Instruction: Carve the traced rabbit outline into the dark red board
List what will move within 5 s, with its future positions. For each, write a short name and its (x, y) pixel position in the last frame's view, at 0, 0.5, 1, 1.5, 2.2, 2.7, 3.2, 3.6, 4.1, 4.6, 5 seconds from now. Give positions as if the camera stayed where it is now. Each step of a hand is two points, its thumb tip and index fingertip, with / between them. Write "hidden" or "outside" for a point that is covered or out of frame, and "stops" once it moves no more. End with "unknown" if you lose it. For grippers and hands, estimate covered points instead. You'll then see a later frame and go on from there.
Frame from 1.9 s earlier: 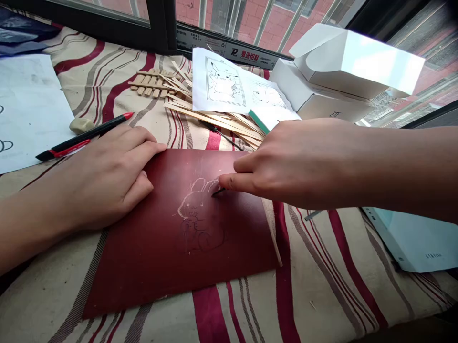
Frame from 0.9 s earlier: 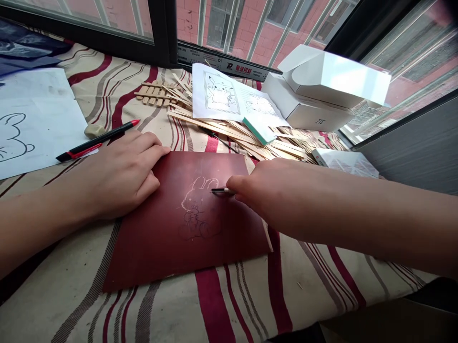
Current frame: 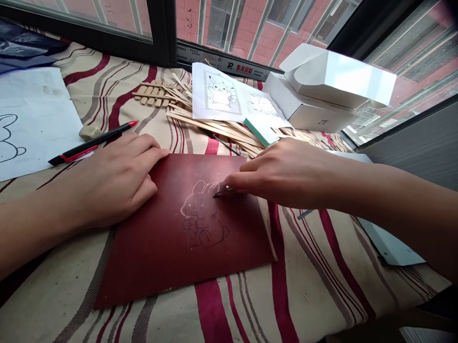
dark red board with rabbit outline: (192, 222) (192, 222) (192, 222) (192, 222) (192, 222) (201, 215) (197, 192) (199, 189) (194, 182) (195, 188) (201, 188)
wooden-handled carving knife: (230, 191) (227, 191) (225, 191) (242, 174) (233, 194) (236, 152) (247, 146) (248, 160) (249, 162) (269, 140) (259, 147)
left hand: (154, 170)/(165, 161) (155, 171)/(165, 165) (155, 170)/(164, 165) (153, 168)/(165, 160) (155, 173)/(167, 161) (174, 242)/(151, 190) unknown
right hand: (246, 181)/(233, 187) (247, 176)/(231, 187) (247, 182)/(240, 192) (230, 181)/(231, 183) (214, 151)/(208, 166) (231, 158)/(229, 162) (243, 152)/(244, 159) (242, 168)/(249, 175) (239, 180)/(250, 187) (253, 161)/(253, 174) (255, 152)/(259, 161)

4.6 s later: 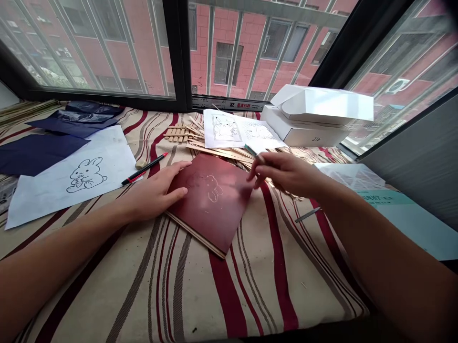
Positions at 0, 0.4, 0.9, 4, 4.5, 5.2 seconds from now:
dark red board with rabbit outline: (210, 197) (214, 198) (217, 203) (209, 206) stops
wooden-handled carving knife: (260, 160) (257, 165) (265, 172) (226, 194) (236, 196) (238, 196)
left hand: (187, 188)/(189, 164) (185, 188)/(194, 167) (186, 181)/(193, 168) (226, 262)/(221, 269) (225, 259)/(219, 260) (228, 260)/(220, 263)
right hand: (251, 176)/(253, 186) (255, 169)/(259, 176) (257, 179)/(263, 183) (240, 190)/(229, 200) (235, 199)/(220, 198) (235, 198)/(222, 196)

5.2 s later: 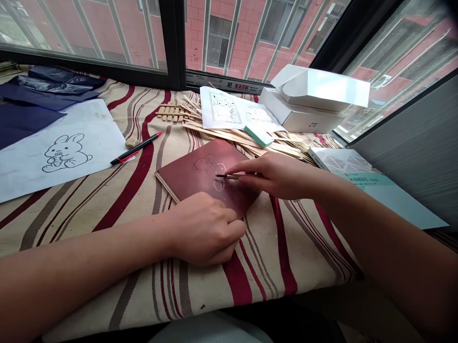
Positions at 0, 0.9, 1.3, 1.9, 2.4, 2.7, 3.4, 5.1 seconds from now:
wooden-handled carving knife: (240, 176) (239, 176) (231, 172) (226, 169) (238, 178) (236, 180) (235, 180) (218, 179)
left hand: (230, 238)/(223, 241) (173, 161)/(167, 166) (166, 165)/(151, 181) (166, 165)/(153, 182) (166, 166)/(152, 183) (166, 165)/(151, 183) (167, 167)/(150, 182) (167, 167)/(147, 182)
right hand: (237, 178)/(222, 178) (234, 180)/(217, 178) (225, 174)/(218, 182) (221, 163)/(216, 168) (234, 181)/(218, 179) (236, 183)/(218, 181) (236, 182)/(216, 182) (239, 180)/(227, 184)

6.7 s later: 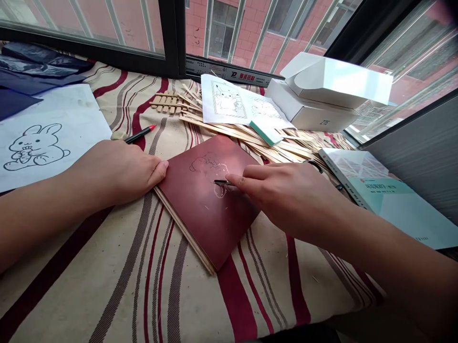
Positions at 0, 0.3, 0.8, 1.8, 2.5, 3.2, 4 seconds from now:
wooden-handled carving knife: (230, 183) (228, 183) (226, 184) (219, 180) (227, 172) (240, 176) (235, 186)
right hand: (255, 186)/(232, 184) (255, 188)/(237, 186) (253, 193)/(230, 187) (224, 166)/(231, 174) (216, 165)/(216, 173) (236, 183)/(228, 181) (240, 187)/(216, 184)

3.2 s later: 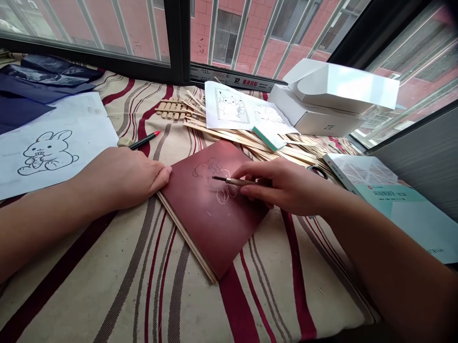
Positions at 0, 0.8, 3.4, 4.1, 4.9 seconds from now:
wooden-handled carving knife: (243, 182) (239, 192) hidden (237, 193) hidden
right hand: (239, 190)/(231, 187) (243, 193)/(219, 190) unknown

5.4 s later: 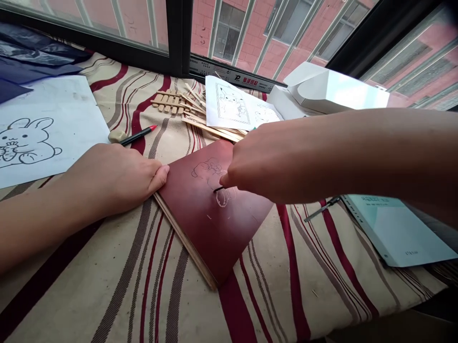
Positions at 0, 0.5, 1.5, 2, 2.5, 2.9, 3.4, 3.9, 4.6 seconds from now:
wooden-handled carving knife: hidden (233, 185) (232, 194) (237, 192) (248, 161) (224, 191) (218, 212) (179, 199) (184, 200)
left hand: (163, 171)/(141, 188) (162, 170)/(142, 184) (162, 168)/(141, 185) (162, 170)/(141, 186) (160, 170)/(142, 184) (161, 166)/(141, 184) (194, 202)/(216, 202) (166, 177)/(182, 182) (166, 180)/(184, 184)

